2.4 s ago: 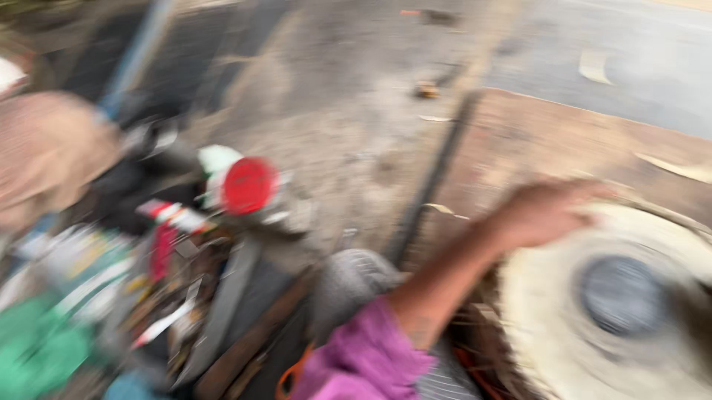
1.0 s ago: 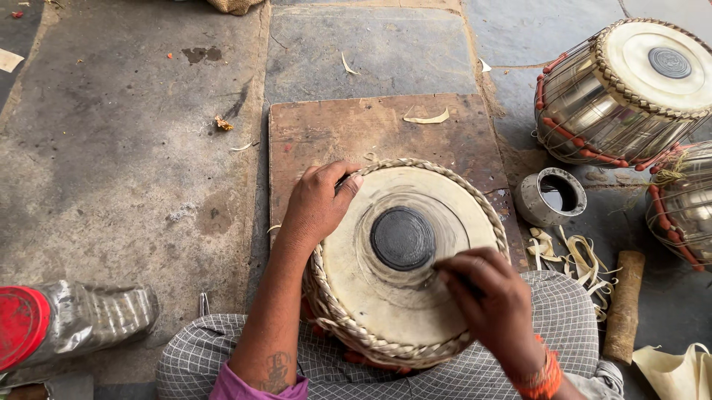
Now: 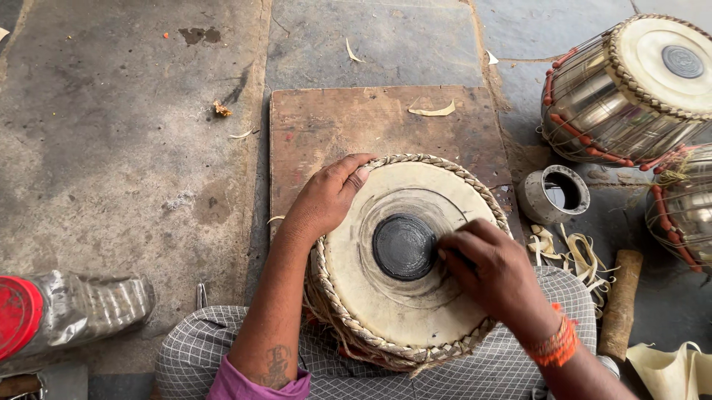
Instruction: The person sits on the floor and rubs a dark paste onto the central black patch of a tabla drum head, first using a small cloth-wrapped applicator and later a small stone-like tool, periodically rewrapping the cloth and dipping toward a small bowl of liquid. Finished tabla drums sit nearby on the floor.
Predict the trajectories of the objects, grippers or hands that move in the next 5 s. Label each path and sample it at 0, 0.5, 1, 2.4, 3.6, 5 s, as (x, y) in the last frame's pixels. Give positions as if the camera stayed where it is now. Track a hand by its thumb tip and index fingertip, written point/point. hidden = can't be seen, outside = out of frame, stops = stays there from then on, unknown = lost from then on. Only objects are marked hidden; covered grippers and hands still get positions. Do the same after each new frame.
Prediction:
tabla drum with black patch and loose lacing: (404, 249) (405, 249) (411, 256) (378, 255) (408, 249) (408, 249)
small flat dark stone-like tool: (452, 253) (465, 229) (447, 234) (491, 231) (505, 243) (505, 243)
grey cloth rag: hidden hidden hidden hidden (637, 399) outside
left hand: (365, 172)/(371, 157) (368, 162)/(351, 138) (372, 173)/(376, 158) (330, 186)/(317, 177) outside/(576, 359) outside
right hand: (442, 256)/(441, 244) (452, 230)/(451, 219) (433, 233)/(428, 220) (473, 228)/(478, 216) outside/(710, 382) outside

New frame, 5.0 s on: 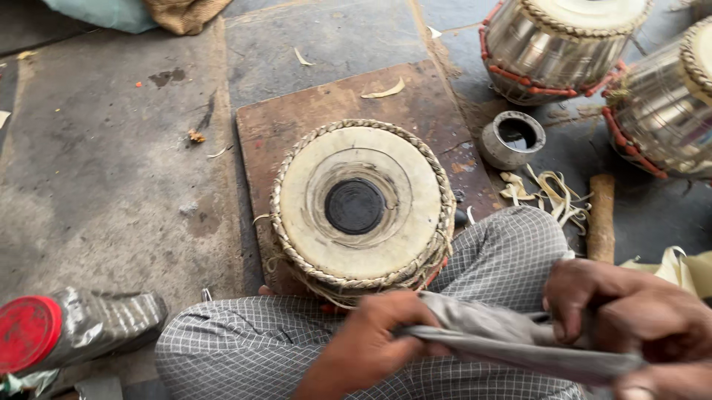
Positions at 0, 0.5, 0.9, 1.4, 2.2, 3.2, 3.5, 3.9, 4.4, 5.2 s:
tabla drum with black patch and loose lacing: (356, 209) (356, 209) (366, 221) (372, 228) (371, 227) (374, 215) (371, 201) (371, 201) (371, 201) (383, 210)
grey cloth rag: (512, 339) (460, 244) (460, 215) (471, 232) (474, 241) (500, 265) (500, 269) (506, 304) (555, 284) (481, 239)
left hand: (442, 353)/(447, 337) (314, 152)/(302, 134) (315, 159)/(303, 137) (316, 168)/(320, 147) (314, 169)/(319, 150) (290, 187)/(285, 167) (447, 259)/(461, 254) (437, 238)/(454, 269) (383, 186)/(372, 177) (310, 164)/(308, 147)
right hand: (632, 387)/(631, 368) (451, 250)/(448, 195) (441, 184)/(419, 137) (393, 207)/(357, 196) (446, 239)/(403, 207) (531, 250)/(503, 240) (515, 270)/(498, 267) (564, 358)/(549, 344) (604, 275)/(592, 228) (427, 174)/(393, 156)

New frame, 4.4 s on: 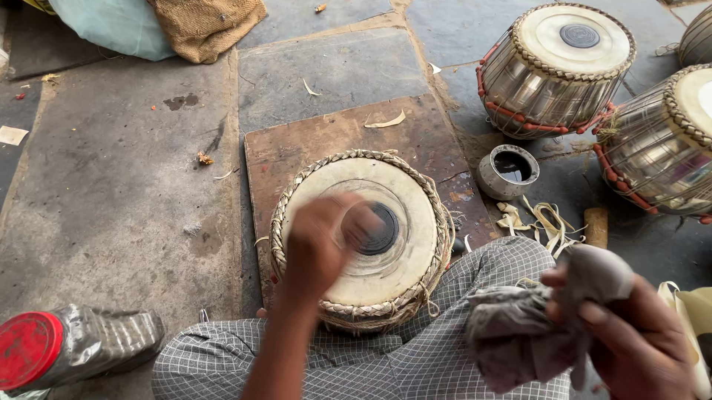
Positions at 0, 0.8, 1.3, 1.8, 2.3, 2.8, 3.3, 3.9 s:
tabla drum with black patch and loose lacing: (367, 231) (380, 237) (380, 241) (377, 241) (366, 227) (350, 216) stops
grey cloth rag: (545, 317) (473, 270) (472, 283) (487, 253) (481, 271) (480, 304) (485, 315) (540, 301)
left hand: (380, 217)/(370, 207) (312, 191)/(311, 174) (310, 196)/(310, 180) (309, 197)/(309, 180) (285, 213)/(273, 192) (413, 280)/(425, 288) (449, 303)/(450, 314) (492, 344)/(473, 334)
right hand: (592, 310)/(580, 263) (423, 205)/(391, 187) (423, 235)/(399, 219) (434, 269)/(417, 247) (513, 251)/(485, 228) (515, 329)/(504, 325) (501, 325)/(494, 328) (554, 300)/(538, 248)

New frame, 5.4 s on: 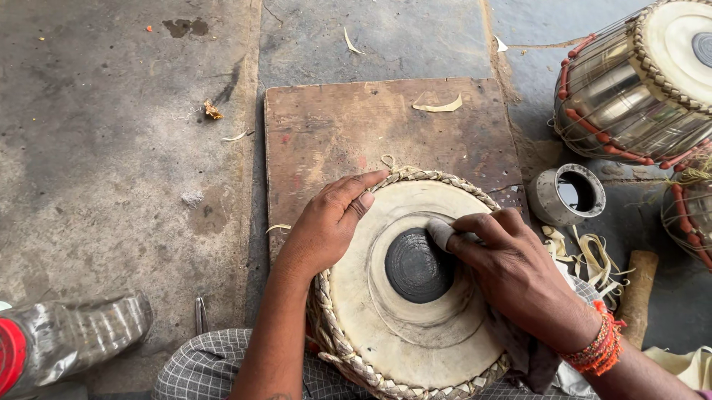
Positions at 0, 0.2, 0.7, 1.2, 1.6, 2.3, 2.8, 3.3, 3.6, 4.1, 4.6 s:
tabla drum with black patch and loose lacing: (418, 268) (420, 268) (419, 267) (411, 246) (425, 269) (425, 269) (401, 243) (414, 261) (413, 261) (416, 255) (422, 262)
grey cloth rag: (528, 333) (529, 334) (562, 330) (561, 339) outside outside (568, 352) (569, 310) (566, 329) (587, 324) (548, 303)
left hand: (373, 196)/(382, 172) (373, 197)/(381, 176) (372, 191)/(379, 172) (339, 192)/(338, 171) outside outside (339, 191)/(325, 182) (360, 188)/(364, 167) (359, 188)/(364, 166) (357, 190)/(343, 175) (361, 196)/(346, 183)
right hand: (467, 263)/(442, 240) (477, 276)/(452, 248) (472, 308)/(458, 273) (616, 346)/(566, 310) (603, 397)/(596, 377) outside/(682, 334) (485, 292)/(485, 250) (462, 265)/(442, 234) (460, 326)/(448, 303) (464, 275)/(481, 250) (447, 320)/(435, 301)

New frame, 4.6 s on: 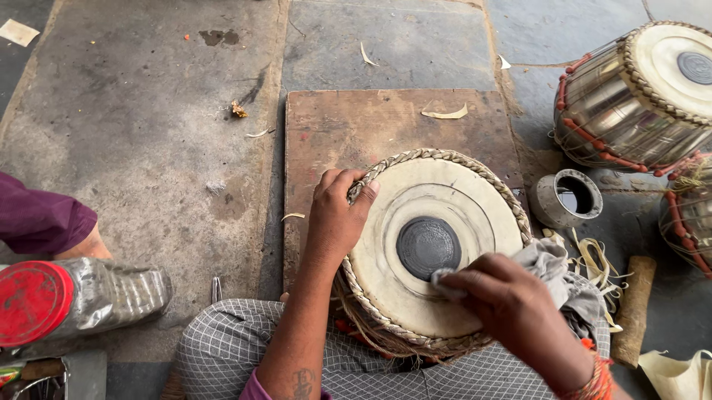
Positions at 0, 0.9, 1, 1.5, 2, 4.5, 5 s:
grey cloth rag: (543, 276) (529, 248) (535, 245) (541, 250) (543, 252) hidden hidden
left hand: (374, 184)/(361, 174) (375, 183)/(362, 172) (374, 184)/(361, 175) (378, 182)/(366, 171) (376, 181)/(365, 170) outside (215, 392)/(202, 399)
right hand: (450, 294)/(440, 275) (435, 208)/(429, 185) (424, 212)/(416, 190) (441, 232)/(421, 209) (438, 233)/(420, 208) unknown

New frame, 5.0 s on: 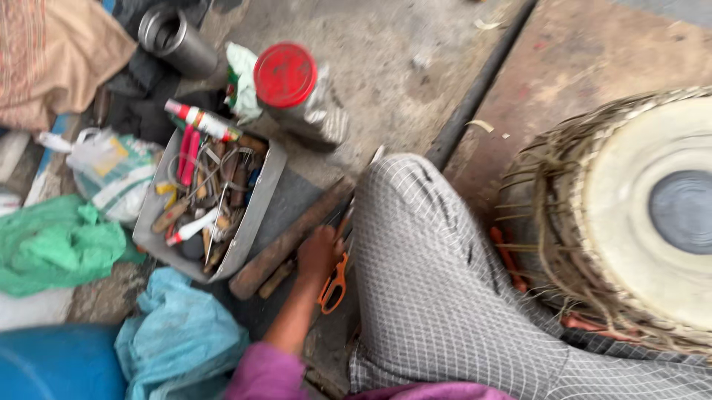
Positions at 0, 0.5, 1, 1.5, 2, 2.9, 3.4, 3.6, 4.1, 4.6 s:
tabla drum with black patch and loose lacing: (673, 217) (673, 217) (673, 217) (673, 217) outside outside outside outside outside outside
long knife with wooden handle: (356, 198) (325, 174) outside outside outside outside outside outside outside outside
left hand: (344, 233)/(334, 231) (299, 259)/(290, 250) (596, 399)/(594, 389) (701, 106)/(697, 78) (680, 113)/(694, 93) (680, 109)/(689, 92) (679, 108)/(691, 90) (679, 106)/(690, 91) (677, 106)/(688, 90) (644, 116)/(643, 87)

